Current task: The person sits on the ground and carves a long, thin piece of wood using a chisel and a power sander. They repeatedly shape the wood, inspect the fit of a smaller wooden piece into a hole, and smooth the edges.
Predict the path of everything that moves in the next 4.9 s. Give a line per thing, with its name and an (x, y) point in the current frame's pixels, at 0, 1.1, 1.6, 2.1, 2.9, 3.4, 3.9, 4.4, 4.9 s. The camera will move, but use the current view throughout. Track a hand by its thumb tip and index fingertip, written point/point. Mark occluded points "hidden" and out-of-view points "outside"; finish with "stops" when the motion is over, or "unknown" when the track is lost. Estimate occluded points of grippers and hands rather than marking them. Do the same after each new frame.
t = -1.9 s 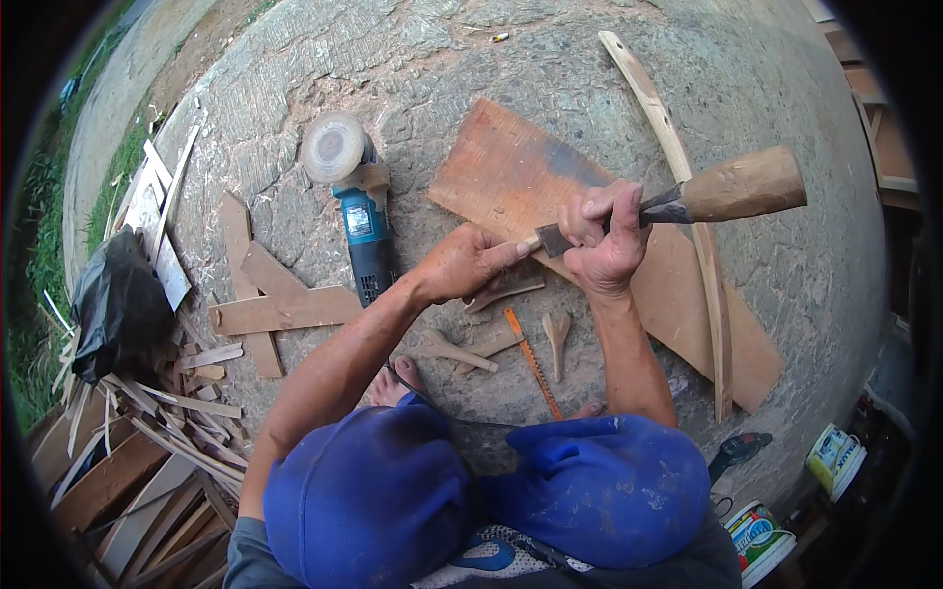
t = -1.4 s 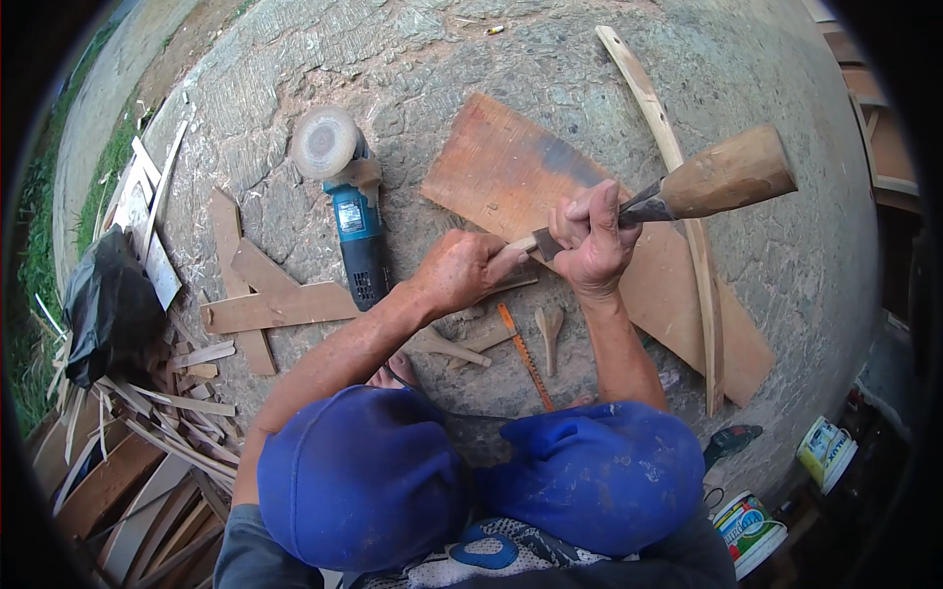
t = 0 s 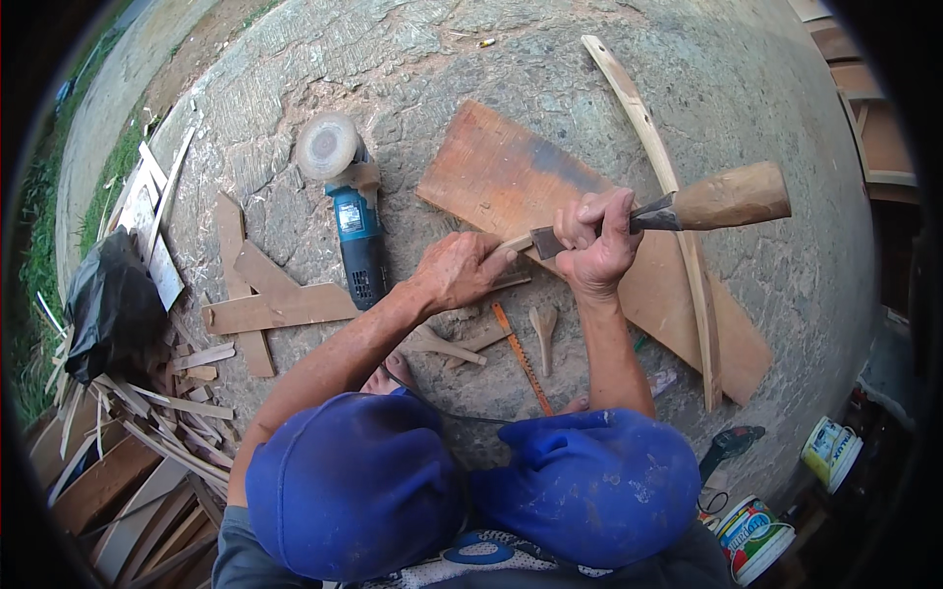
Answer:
wooden-handled chisel: (666, 212) (688, 190) (667, 207) (661, 215) (683, 197) (703, 276) (690, 332) (591, 372) (555, 398)
small carved wooden peg: (513, 246) (520, 245) (519, 251) (517, 252) (514, 256) (511, 240) (486, 322) (471, 385) (485, 383)
left hand: (511, 254)/(488, 263) (512, 263)/(492, 260) (511, 268)/(489, 264) (512, 267)/(489, 268) (506, 273)/(492, 270) (502, 252)/(512, 247) (474, 333)/(477, 320) (456, 381)/(462, 379) (481, 403)/(483, 378)
right hand: (632, 193)/(592, 220) (651, 163)/(616, 198) (633, 188)/(599, 221) (620, 194)/(587, 227) (658, 180)/(617, 197) (670, 253)/(673, 224) (695, 318)/(694, 270) (594, 394)/(581, 382) (565, 407)/(533, 386)

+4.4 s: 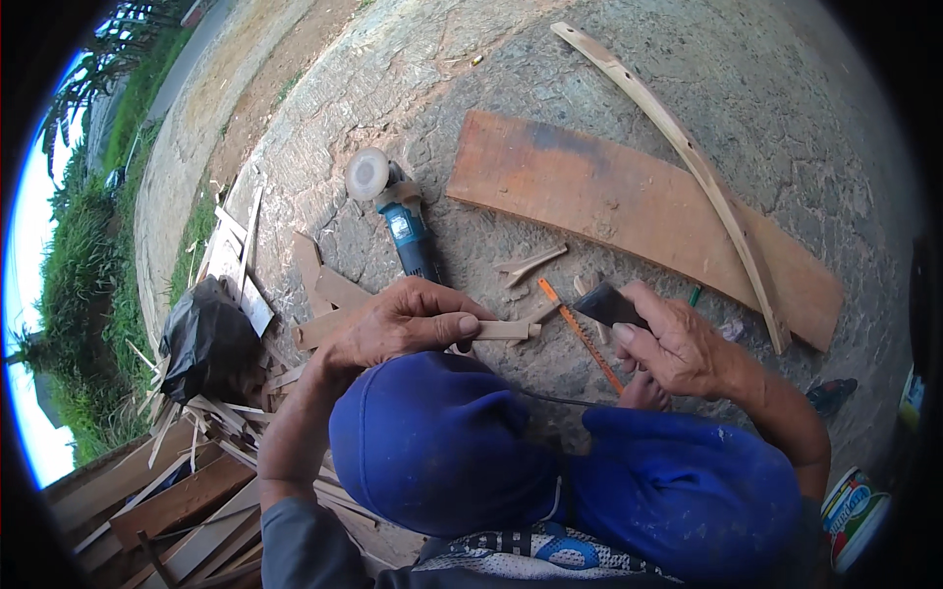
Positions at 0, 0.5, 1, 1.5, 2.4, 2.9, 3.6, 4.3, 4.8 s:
wooden-handled chisel: (616, 309) (582, 338) (582, 343) (579, 356) (585, 335) (585, 317) stops
small carved wooden peg: (497, 330) (513, 330) (521, 333) (529, 345) (536, 326) (534, 312) (538, 309) (543, 307) (544, 316)
left hand: (477, 323)/(493, 329) (508, 346)/(515, 330) (510, 348)/(518, 329) (518, 360)/(525, 340) (516, 340)/(527, 313) (516, 328)/(526, 298) (516, 327)/(529, 300) (522, 324)/(533, 301) (530, 336)/(523, 317)
right hand: (621, 330)/(610, 322) (590, 343)/(562, 331) (590, 354)/(570, 337) (581, 370)/(583, 359) (593, 347)/(584, 342) (591, 331)/(588, 325) (591, 331)/(581, 317) (589, 328)/(589, 320) (590, 336)/(578, 321)

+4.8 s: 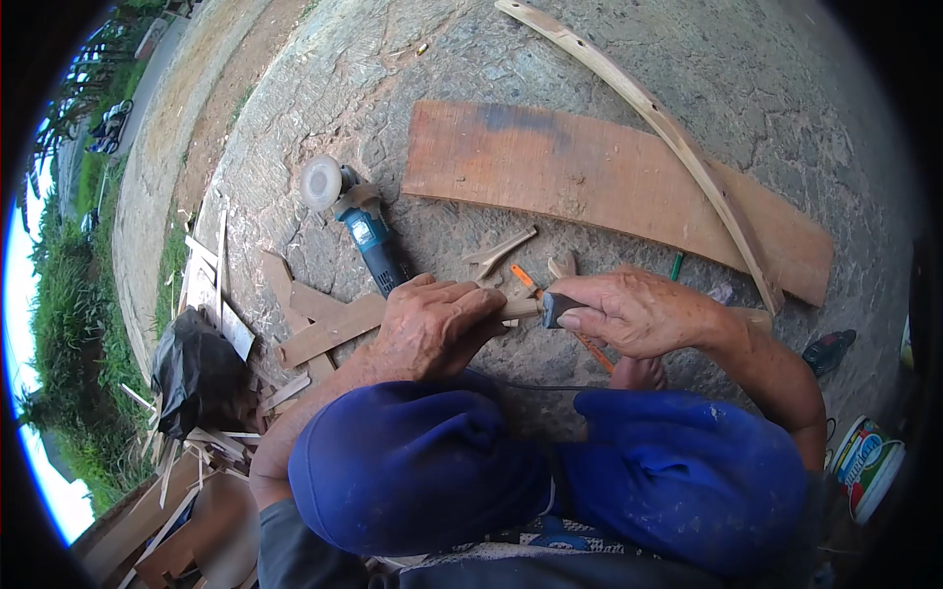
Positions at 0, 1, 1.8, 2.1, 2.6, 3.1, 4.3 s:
left hand: (502, 331)/(492, 313) (503, 323)/(495, 296) (502, 331)/(503, 303) (504, 335)/(504, 310) (504, 330)/(506, 299) (505, 328)/(511, 303) (502, 313)/(510, 282)
right hand: (566, 324)/(552, 309) (568, 310)/(560, 300) (568, 316)/(564, 303) (567, 323)/(566, 311) (571, 318)/(562, 306) (567, 329)/(570, 315) (565, 313)/(562, 300)

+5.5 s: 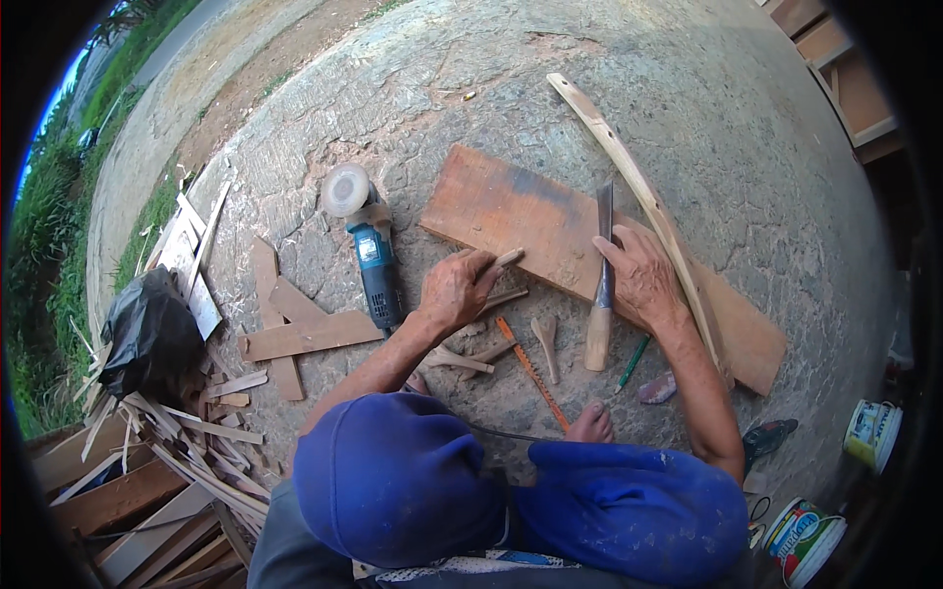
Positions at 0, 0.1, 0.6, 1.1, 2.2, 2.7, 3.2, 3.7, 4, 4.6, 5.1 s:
wooden-handled chisel: (604, 283) (601, 282) (653, 199) (631, 228) (618, 249) (607, 256) (608, 242) (617, 264) (623, 268) (617, 269) (603, 251)
right hand: (612, 265)/(603, 240) (611, 273)/(601, 252) (603, 217)/(620, 209) (560, 239)/(561, 239) (543, 242)/(542, 237) (536, 244)/(536, 243) (541, 256)/(534, 233) (547, 258)/(538, 244) (546, 264)/(537, 244) (545, 267)/(542, 250) (542, 260)/(533, 241)

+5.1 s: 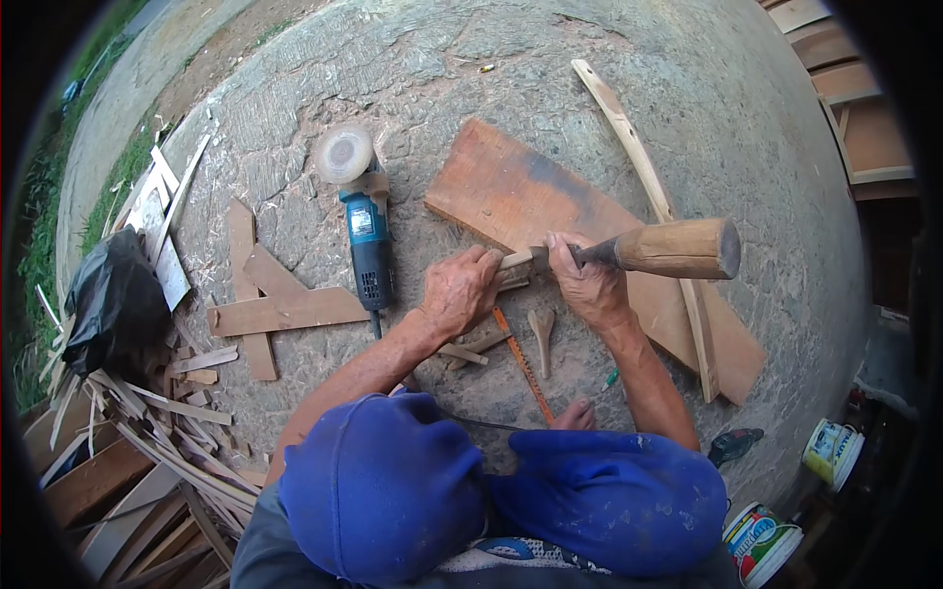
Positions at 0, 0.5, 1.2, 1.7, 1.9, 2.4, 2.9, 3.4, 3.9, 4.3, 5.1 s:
wooden-handled chisel: (619, 252) (623, 267) (628, 252) (637, 249) (628, 264) (657, 253) (634, 256) (618, 220) (614, 211) (660, 218) (744, 273)
small carved wooden peg: (513, 261) (513, 256) (513, 258) (516, 258) (517, 259) (510, 253) (514, 256) (514, 256) (497, 269) (497, 261) (523, 221)
long curved wooden strip with holes: (663, 209) (663, 209) (663, 209) (663, 209) (663, 209) (663, 209) (663, 209) (663, 209) (663, 209) (663, 209) (723, 252)
left hand: (502, 276)/(498, 262) (502, 269)/(494, 262) (502, 276)/(501, 260) (504, 274)/(495, 267) (504, 276)/(498, 266) (496, 274)/(494, 262) (500, 271)/(495, 264) (496, 269)/(497, 259) (493, 277)/(503, 246) (497, 262)/(500, 274) (522, 243)/(519, 224)
right hand: (552, 251)/(549, 231) (553, 251)/(551, 239) (552, 257)/(551, 241) (556, 259)/(554, 237) (555, 261)/(550, 242) (571, 238)/(574, 230) (553, 256)/(551, 239) (551, 234)/(555, 230) (553, 241)/(562, 207) (569, 228)/(579, 225) (653, 228)/(670, 206)

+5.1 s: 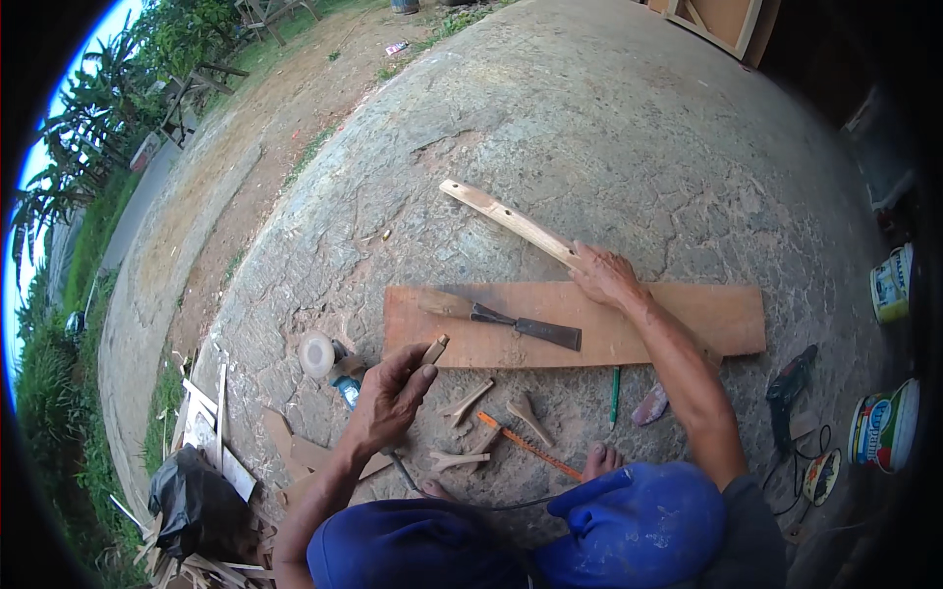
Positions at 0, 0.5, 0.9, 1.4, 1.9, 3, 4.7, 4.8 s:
small carved wooden peg: (432, 353) (510, 328) (526, 332) (531, 331) (525, 332) (516, 257) (515, 269) (518, 272)
long curved wooden strip with holes: (595, 268) (554, 277) (553, 302) (541, 296) (522, 290) (556, 290) (578, 275) (577, 279)
left hand: (434, 370)/(435, 356) (507, 351)/(505, 333) (522, 361)/(525, 325) (520, 363)/(526, 325) (516, 360)/(526, 327) (537, 283)/(524, 230) (478, 228)/(468, 230) (497, 258)/(484, 246)
right hand: (574, 276)/(580, 246) (588, 296)/(545, 271) (583, 316)/(546, 285) (576, 330)/(548, 279) (557, 341)/(539, 274) (555, 295)/(529, 275) (557, 293)/(533, 275) (562, 291)/(529, 286)

